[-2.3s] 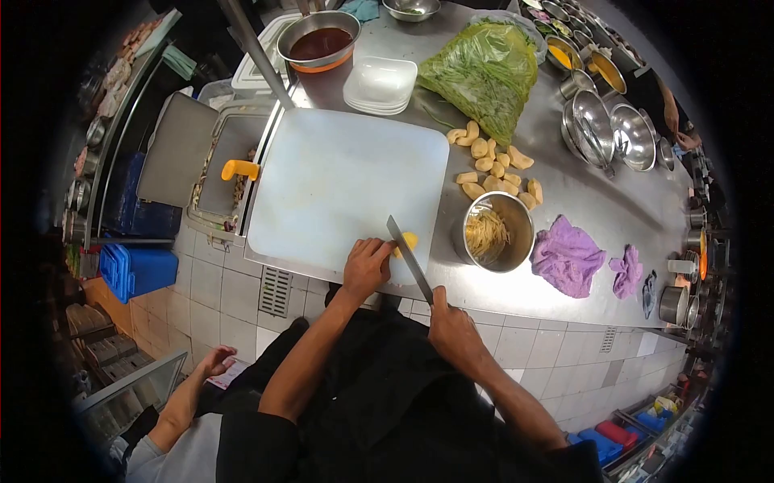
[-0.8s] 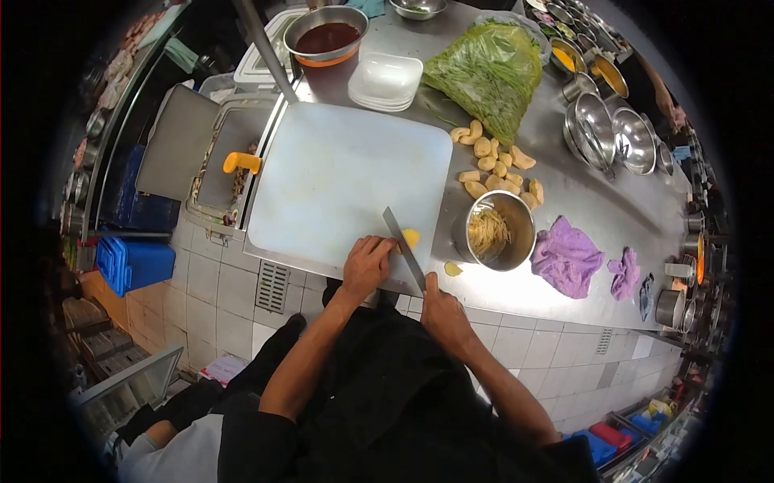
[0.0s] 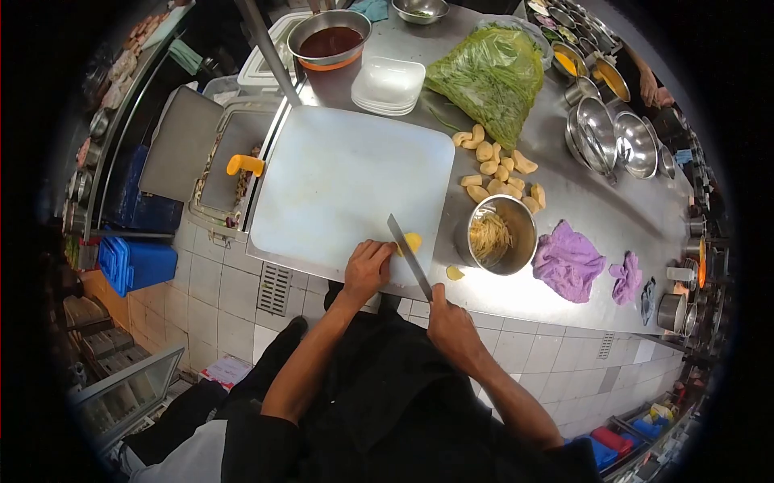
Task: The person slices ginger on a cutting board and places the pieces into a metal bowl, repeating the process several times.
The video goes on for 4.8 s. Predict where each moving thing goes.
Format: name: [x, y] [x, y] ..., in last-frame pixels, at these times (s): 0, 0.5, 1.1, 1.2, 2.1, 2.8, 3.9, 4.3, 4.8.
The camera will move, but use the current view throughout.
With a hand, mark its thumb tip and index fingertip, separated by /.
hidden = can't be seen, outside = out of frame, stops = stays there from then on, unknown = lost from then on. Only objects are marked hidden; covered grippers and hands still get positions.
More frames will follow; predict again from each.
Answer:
steel cleaver: [411, 258] [407, 256] [408, 257] [410, 259] [423, 258] [346, 197] [355, 181] stops
thin ginger slice: [455, 273] [455, 273] [455, 273] [455, 273] [455, 273] hidden [441, 278] [427, 268] [422, 259]
left hand: [386, 253]/[393, 245] [387, 255]/[396, 245] [386, 251]/[395, 243] [386, 253]/[395, 245] [390, 250]/[393, 247] [270, 259]/[267, 250] [415, 259]/[402, 231] [405, 260]/[400, 235] [407, 260]/[406, 239]
right hand: [433, 307]/[436, 299] [426, 302]/[430, 294] [434, 306]/[433, 294] [432, 308]/[437, 300] [437, 307]/[447, 294] [385, 213]/[361, 203] [441, 284]/[446, 279] [431, 270]/[439, 269] [422, 259]/[430, 259]

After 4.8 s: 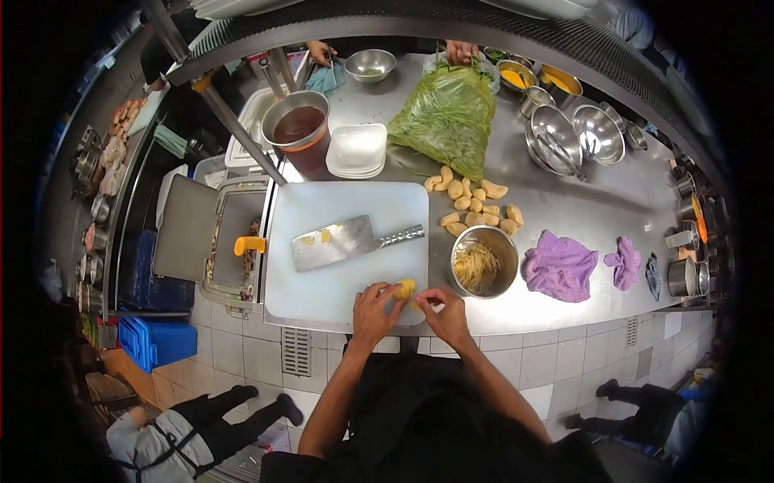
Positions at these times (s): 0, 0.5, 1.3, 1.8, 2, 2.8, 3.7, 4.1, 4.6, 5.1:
left hand: [404, 302]/[399, 285] [401, 302]/[394, 287] [398, 301]/[391, 287] [398, 300]/[392, 287] [399, 301]/[392, 287] [400, 301]/[395, 286] [395, 300]/[396, 288] [392, 301]/[392, 292] stops
right hand: [416, 299]/[423, 298] [426, 296]/[426, 282] [405, 290]/[406, 287] [424, 282]/[422, 269] [418, 283]/[412, 275] [408, 287]/[413, 284] [410, 313]/[416, 310] [414, 309]/[423, 309] [411, 284]/[416, 284] [400, 289]/[404, 286]

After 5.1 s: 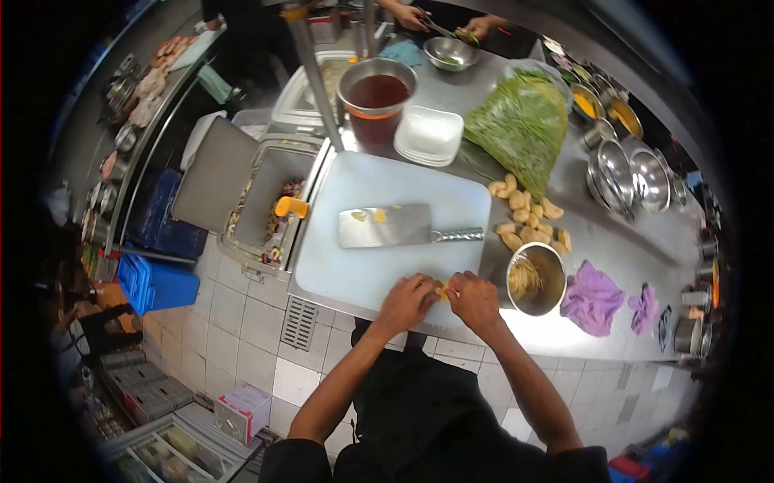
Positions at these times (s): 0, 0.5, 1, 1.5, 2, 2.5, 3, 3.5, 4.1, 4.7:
loose ginger slivers: [379, 216] [378, 218] [378, 220] [378, 222] [402, 232] [429, 244] [458, 257] [448, 285] hidden hidden
left hand: [435, 296]/[437, 287] [360, 228]/[356, 224] [364, 222]/[356, 217] [359, 221]/[355, 219] [364, 231]/[361, 226] [373, 243]/[371, 230] [359, 252]/[367, 243] [379, 255]/[381, 245] [445, 295]/[444, 283] [435, 299]/[436, 286]
right hand: [450, 290]/[455, 287] [383, 218]/[399, 217] [378, 218]/[387, 212] [378, 221]/[387, 218] [378, 222]/[386, 218] [381, 222]/[385, 217] [462, 258]/[462, 253] [451, 287]/[453, 281] [458, 294]/[456, 289] [457, 292]/[458, 288]

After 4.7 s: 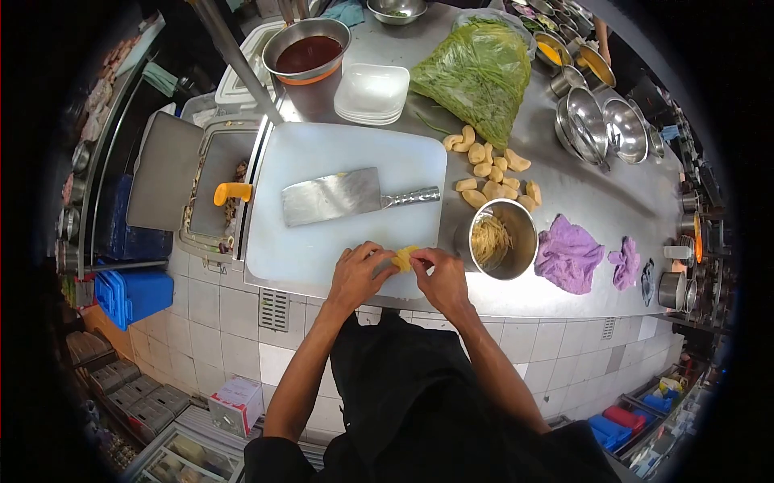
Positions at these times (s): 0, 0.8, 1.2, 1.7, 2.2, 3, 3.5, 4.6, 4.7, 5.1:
steel cleaver: [347, 196] [347, 196] [347, 196] [347, 196] [350, 195] [397, 209] [391, 221] [389, 216] [385, 212] [387, 219]
sliced piece of peeled ginger: [405, 258] [406, 256] [409, 255] [413, 255] stops
left hand: [392, 270]/[391, 257] [387, 273]/[384, 269] [388, 267]/[388, 259] [418, 272]/[426, 247] [417, 281]/[424, 257] [411, 258]/[412, 249] [404, 260]/[412, 247] stops
right hand: [414, 262]/[416, 257] [405, 264]/[406, 260] [407, 267]/[411, 263] [453, 250]/[452, 243] [394, 212]/[381, 186] [433, 249]/[429, 229] [435, 273]/[431, 256] [427, 260]/[425, 249] stops

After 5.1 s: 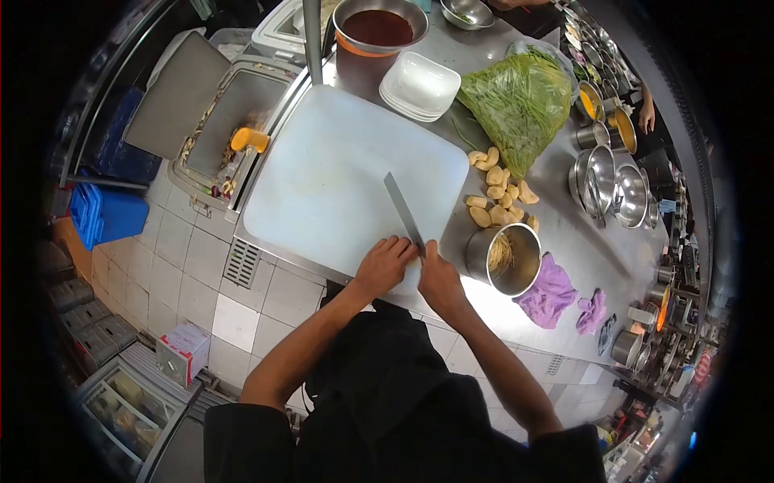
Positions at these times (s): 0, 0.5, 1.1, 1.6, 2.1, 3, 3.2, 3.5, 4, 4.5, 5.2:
left hand: [405, 259]/[414, 249] [404, 261]/[411, 249] [400, 265]/[409, 255] [402, 262]/[411, 253] [401, 263]/[410, 253] [397, 268]/[409, 258] [396, 261]/[407, 251] [397, 270]/[409, 256] stops

